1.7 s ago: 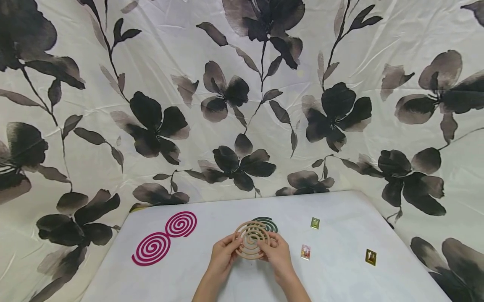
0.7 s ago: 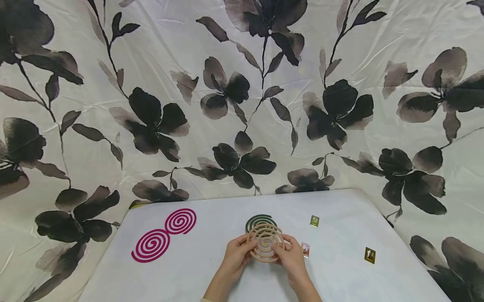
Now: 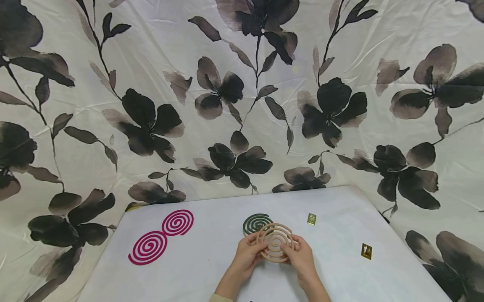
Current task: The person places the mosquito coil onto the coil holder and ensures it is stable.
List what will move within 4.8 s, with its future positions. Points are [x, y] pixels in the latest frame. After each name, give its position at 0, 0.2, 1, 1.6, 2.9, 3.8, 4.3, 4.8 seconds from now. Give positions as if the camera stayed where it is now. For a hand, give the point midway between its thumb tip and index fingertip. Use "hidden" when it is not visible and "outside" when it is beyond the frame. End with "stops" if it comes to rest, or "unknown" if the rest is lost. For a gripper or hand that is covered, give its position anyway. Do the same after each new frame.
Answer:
beige mosquito coil: [276, 242] [279, 243] [290, 243] [297, 244] [303, 242] stops
left hand: [260, 235] [263, 235] [275, 235] [283, 236] [290, 235] stops
right hand: [275, 237] [278, 238] [289, 238] [294, 239] [301, 238] stops

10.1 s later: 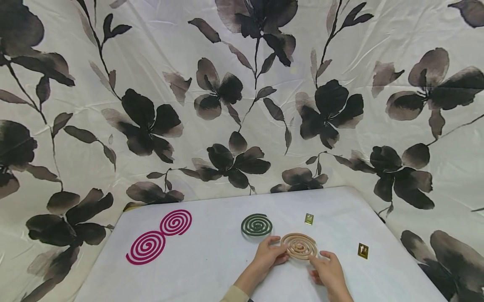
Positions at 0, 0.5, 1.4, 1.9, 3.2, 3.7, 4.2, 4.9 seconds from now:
left hand: [277, 240] [268, 249] [219, 252] [188, 252] [130, 243] [129, 246] [128, 246] [132, 247]
right hand: [308, 251] [293, 250] [249, 244] [232, 250] [198, 263] [195, 267] stops

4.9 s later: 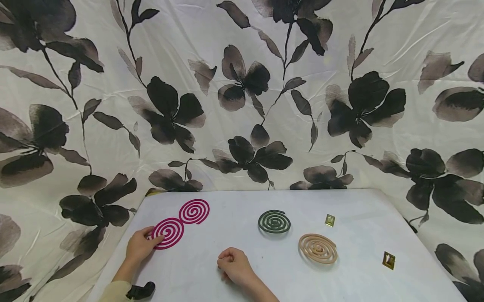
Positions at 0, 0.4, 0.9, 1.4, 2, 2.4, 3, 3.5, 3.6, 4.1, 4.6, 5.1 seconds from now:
magenta mosquito coil: [166, 233] [167, 234] [170, 237] [173, 241] [178, 245] [178, 245] [178, 245] [178, 245] [178, 245] [176, 245] [174, 244] [180, 240]
left hand: [152, 231] [153, 231] [156, 234] [159, 237] [163, 238] [163, 238] [163, 238] [163, 238] [163, 238] [163, 238] [160, 235] [165, 229]
right hand: [212, 258] [210, 253] [209, 248] [208, 249] [204, 244] [193, 240] [186, 242] [185, 242] [185, 241] [185, 241] [183, 237] [190, 232]

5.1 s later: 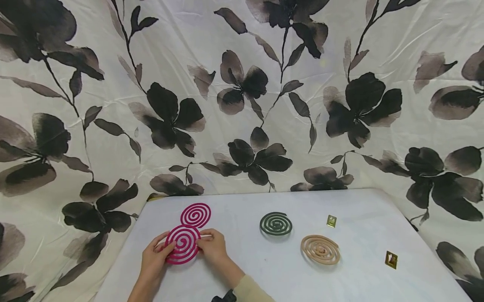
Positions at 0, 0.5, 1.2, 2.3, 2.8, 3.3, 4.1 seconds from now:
magenta mosquito coil: [182, 244] [193, 244] [205, 244] [214, 247] [218, 246] [223, 245] [228, 243]
left hand: [167, 234] [176, 233] [190, 235] [198, 237] [202, 237] [206, 236] [211, 234]
right hand: [192, 236] [201, 234] [212, 233] [219, 234] [223, 235] [227, 234] [233, 233]

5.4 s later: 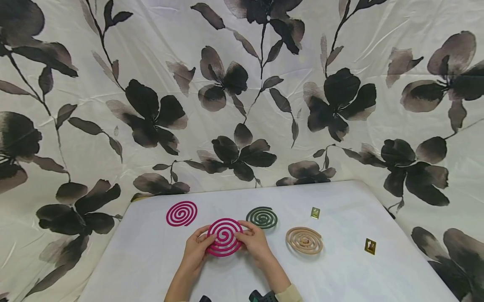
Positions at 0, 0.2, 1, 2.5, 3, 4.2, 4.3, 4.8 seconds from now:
magenta mosquito coil: [225, 237] [226, 236] [232, 235] [245, 234] [249, 233] [262, 227] [263, 227] [266, 225]
left hand: [208, 228] [209, 227] [216, 226] [229, 224] [233, 223] [245, 218] [245, 218] [251, 215]
right hand: [229, 225] [230, 225] [236, 224] [249, 223] [254, 222] [266, 218] [267, 218] [271, 216]

